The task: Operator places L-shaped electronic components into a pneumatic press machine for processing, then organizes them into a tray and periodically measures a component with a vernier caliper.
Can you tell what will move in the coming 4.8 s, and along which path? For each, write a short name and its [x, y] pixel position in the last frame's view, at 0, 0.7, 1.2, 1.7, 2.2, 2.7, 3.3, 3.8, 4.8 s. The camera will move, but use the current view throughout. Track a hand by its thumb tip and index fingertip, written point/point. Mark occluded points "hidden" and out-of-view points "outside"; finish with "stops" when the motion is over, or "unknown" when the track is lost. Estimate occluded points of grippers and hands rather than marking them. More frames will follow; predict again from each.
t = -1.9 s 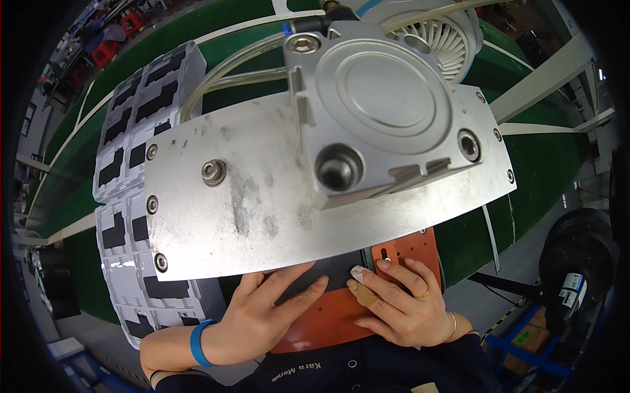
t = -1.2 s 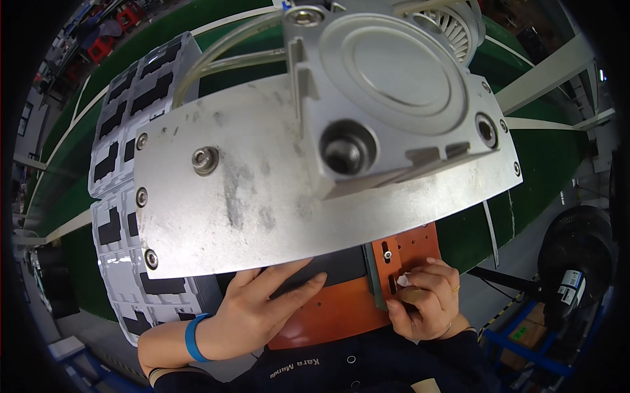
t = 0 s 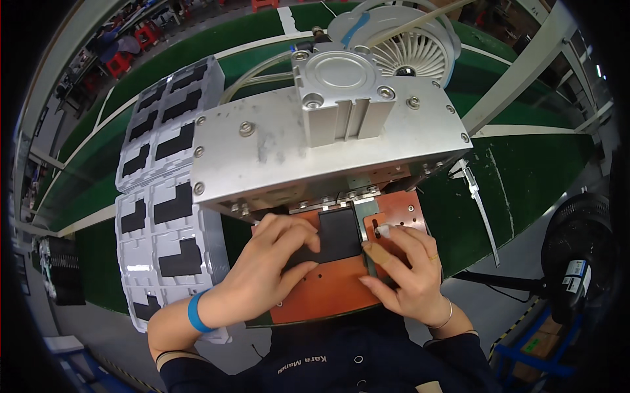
black L-shaped component: [331, 241] [135, 266] stops
black L-shaped component: [148, 309] [148, 309] [148, 309] [155, 311] [175, 284] [323, 282] [323, 282] [322, 282] [325, 250]
left hand: [309, 266]/[311, 248] [132, 267]/[134, 258] [129, 262]/[130, 258] [159, 294]/[145, 303] [189, 280]/[168, 299] [314, 299]/[308, 274] [303, 311]/[322, 290] [300, 310]/[322, 290] [301, 283]/[319, 263]
right hand: [362, 277]/[369, 249] [387, 252]/[388, 233] [394, 246]/[391, 230] [389, 253]/[388, 236] [372, 259]/[379, 243] [364, 265]/[365, 253] [349, 257]/[343, 245] [351, 254]/[348, 240] [363, 278]/[364, 258]

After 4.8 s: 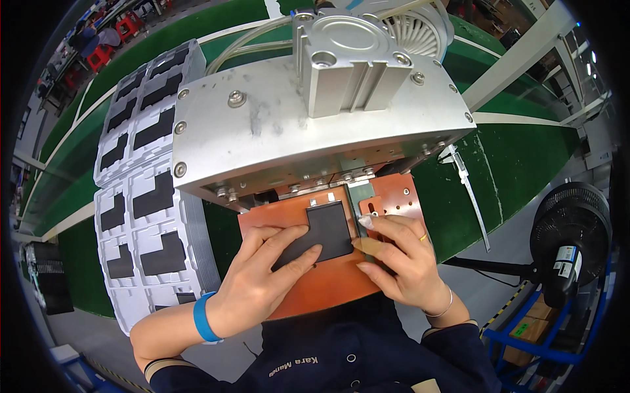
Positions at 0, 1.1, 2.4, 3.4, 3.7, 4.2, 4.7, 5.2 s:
black L-shaped component: [321, 236] [323, 246] [325, 224] [144, 303] [142, 305] [143, 310] [143, 312] [133, 314]
left hand: [294, 273]/[313, 251] [302, 269]/[320, 247] [308, 255]/[306, 243] [139, 309]/[134, 299] [131, 301]/[132, 300] [135, 296]/[134, 300] [132, 306]/[135, 293] [161, 308]/[152, 296]
right hand: [360, 265]/[362, 243] [346, 290]/[355, 272] [359, 262]/[358, 234] [390, 231]/[387, 209] [388, 232]/[385, 212] [388, 233]/[385, 213] [386, 233]/[384, 213] [378, 237]/[379, 220]

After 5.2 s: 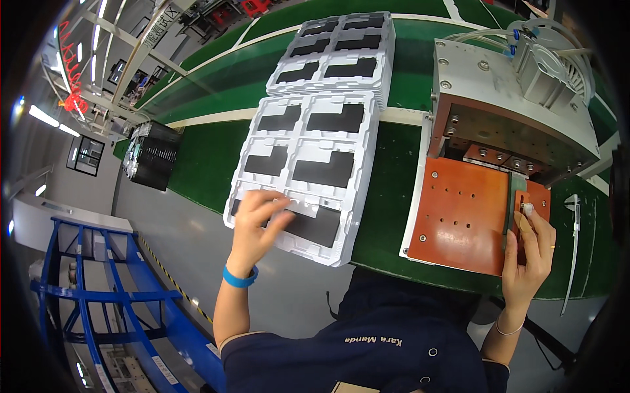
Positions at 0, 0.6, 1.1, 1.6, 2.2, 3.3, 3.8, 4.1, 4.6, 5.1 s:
black L-shaped component: [313, 226] [361, 204] [473, 227] [473, 231] [473, 228] [463, 232] stops
left hand: [288, 214]/[285, 199] [359, 223]/[351, 211] [449, 248]/[468, 216] [435, 252]/[465, 238] [434, 245]/[468, 236] [435, 252]/[453, 218] [438, 249]/[447, 230] [441, 246]/[452, 228] [439, 250]/[448, 232] [440, 245]/[451, 228]
right hand: [512, 234]/[519, 218] [508, 232]/[524, 213] [499, 231]/[504, 221] [496, 218]/[501, 201] [509, 226]/[514, 210] [495, 232]/[498, 222] [498, 231]/[496, 230] [501, 235]/[499, 230] [496, 232]/[496, 236] [489, 242]/[495, 226]

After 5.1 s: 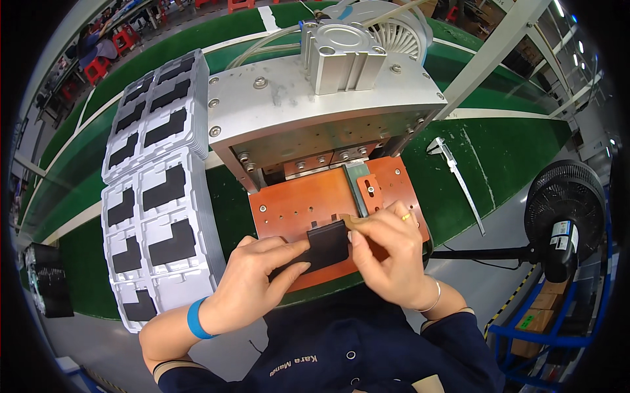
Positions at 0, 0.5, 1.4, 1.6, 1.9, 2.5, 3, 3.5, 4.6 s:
black L-shaped component: [321, 248] [324, 250] [322, 208] [325, 204] [325, 207] [325, 222] [326, 227] [329, 220] [328, 218]
left hand: [304, 267]/[306, 247] [305, 269]/[307, 248] [306, 242]/[316, 214] [309, 238]/[318, 211] [310, 240]/[319, 212] [308, 247]/[322, 218] [306, 245]/[322, 219] [305, 244]/[321, 218] [312, 244]/[324, 218]
right hand: [351, 240]/[349, 223] [353, 221]/[348, 219] [373, 232]/[374, 215] [371, 236]/[372, 217] [359, 256]/[353, 229] [354, 263]/[350, 235] [353, 263]/[351, 238] [361, 253]/[369, 232] [355, 252]/[351, 227]

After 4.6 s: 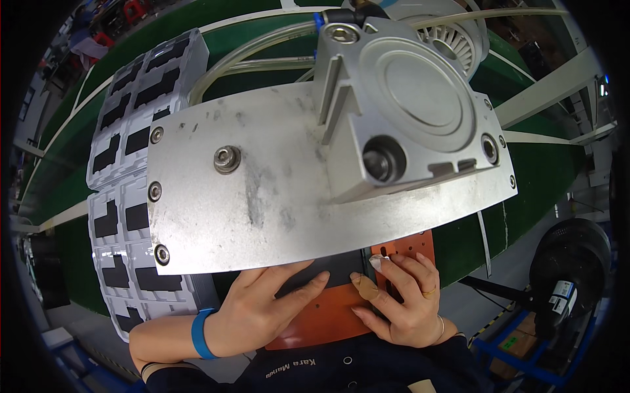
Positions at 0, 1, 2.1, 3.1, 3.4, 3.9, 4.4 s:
black L-shaped component: [330, 270] [329, 269] [306, 369] [288, 305] [286, 314] stops
vernier caliper: [482, 224] [482, 224] [482, 224] [488, 221] [455, 264] [425, 285] [424, 292]
left hand: [308, 296]/[326, 277] [307, 295]/[327, 279] [285, 346]/[300, 294] [298, 293]/[298, 281] [296, 304]/[297, 293] stops
right hand: [355, 308]/[355, 283] [357, 305]/[355, 283] [343, 366]/[342, 360] [484, 226]/[499, 207] [439, 273]/[465, 236] [401, 294]/[430, 261] [402, 295]/[428, 268]

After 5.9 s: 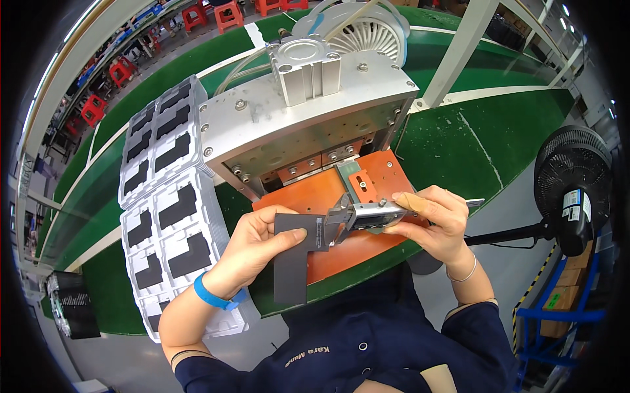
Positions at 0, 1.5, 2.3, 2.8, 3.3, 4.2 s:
black L-shaped component: [294, 246] [296, 246] [197, 293] [208, 308] stops
vernier caliper: [396, 211] [395, 199] [470, 142] [463, 155] [460, 156] [455, 162]
left hand: [302, 232]/[303, 227] [303, 233]/[305, 228] [203, 315]/[194, 295] [179, 313]/[167, 305] [149, 306]/[142, 306] [126, 287]/[131, 278]
right hand: [386, 230]/[393, 194] [389, 214]/[398, 178] [466, 153]/[472, 139] [455, 154]/[462, 145] [454, 154]/[460, 141] [449, 158]/[454, 146]

